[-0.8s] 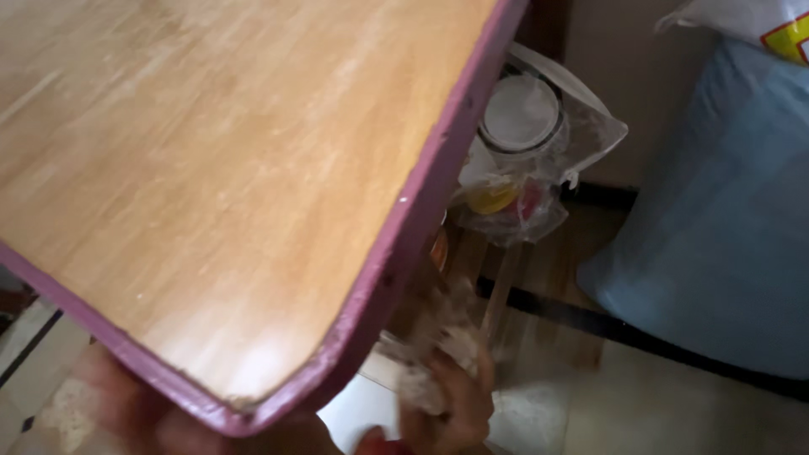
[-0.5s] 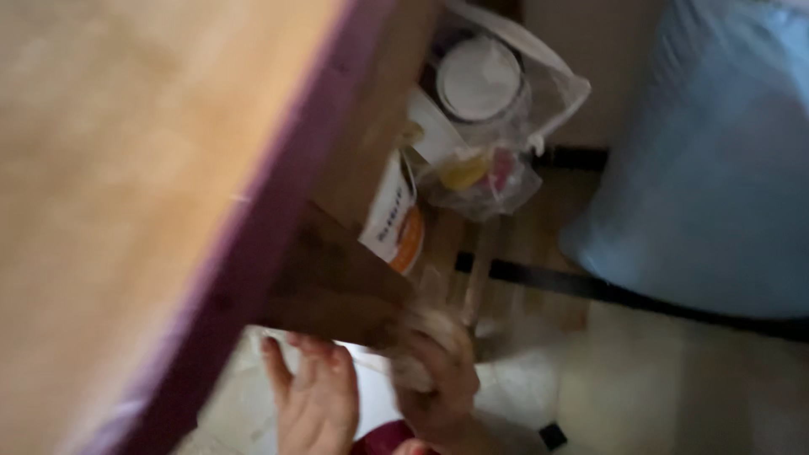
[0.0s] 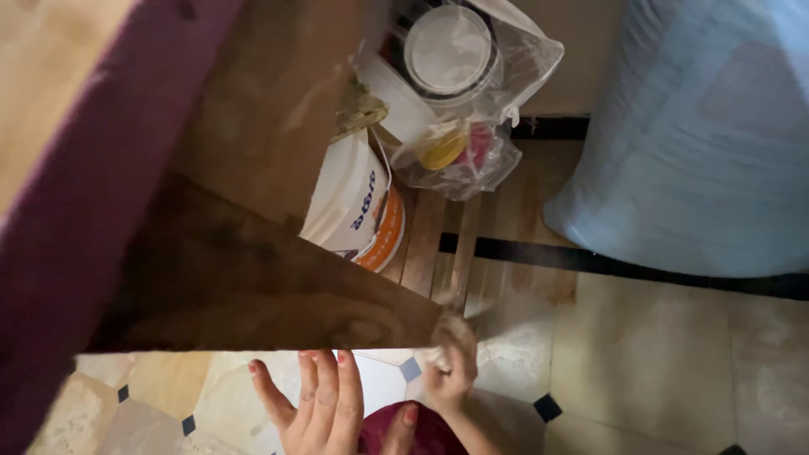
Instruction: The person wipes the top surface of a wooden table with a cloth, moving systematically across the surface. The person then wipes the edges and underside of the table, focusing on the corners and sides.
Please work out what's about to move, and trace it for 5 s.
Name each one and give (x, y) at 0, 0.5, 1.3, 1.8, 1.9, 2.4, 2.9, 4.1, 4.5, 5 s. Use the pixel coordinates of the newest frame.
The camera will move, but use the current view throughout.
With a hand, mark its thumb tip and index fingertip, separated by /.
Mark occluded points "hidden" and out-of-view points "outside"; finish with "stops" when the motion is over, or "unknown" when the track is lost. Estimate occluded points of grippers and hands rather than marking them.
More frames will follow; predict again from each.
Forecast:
crumpled beige cloth: (445, 339) (414, 337) (455, 304) (211, 357) (151, 428) outside hidden outside outside hidden
left hand: (408, 403)/(336, 351) (393, 370)/(351, 344) (390, 392)/(347, 343) outside outside unknown
right hand: (426, 348)/(436, 334) (416, 354)/(424, 330) (454, 312)/(462, 298) (244, 439)/(262, 376) outside/(191, 428) outside unknown

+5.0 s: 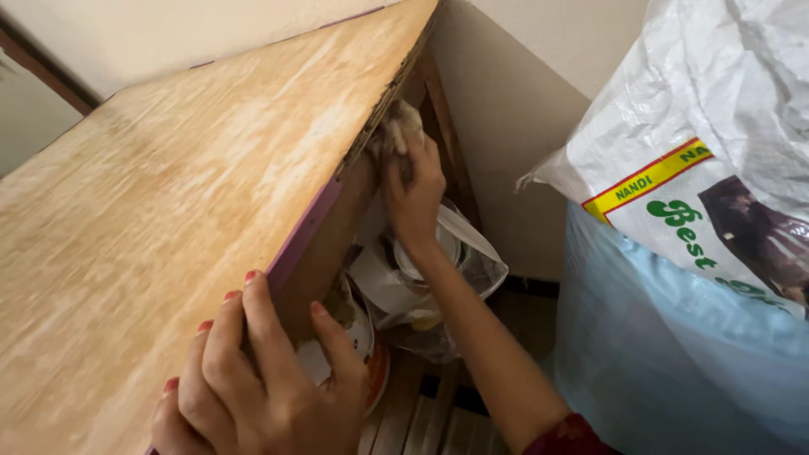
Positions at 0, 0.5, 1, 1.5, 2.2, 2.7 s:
crumpled beige cloth: (397, 130) (395, 148) (371, 191) (303, 209) (337, 244) (357, 263)
left hand: (311, 314)/(257, 291) (320, 311)/(260, 287) (301, 318)/(255, 295) (290, 324)/(252, 294) (274, 334)/(255, 300) (260, 331)/(243, 305)
right hand: (388, 153)/(390, 109) (384, 177)/(393, 141) (370, 212)/(369, 181) (292, 240)/(281, 220) (344, 249)/(345, 213) (355, 276)/(360, 245)

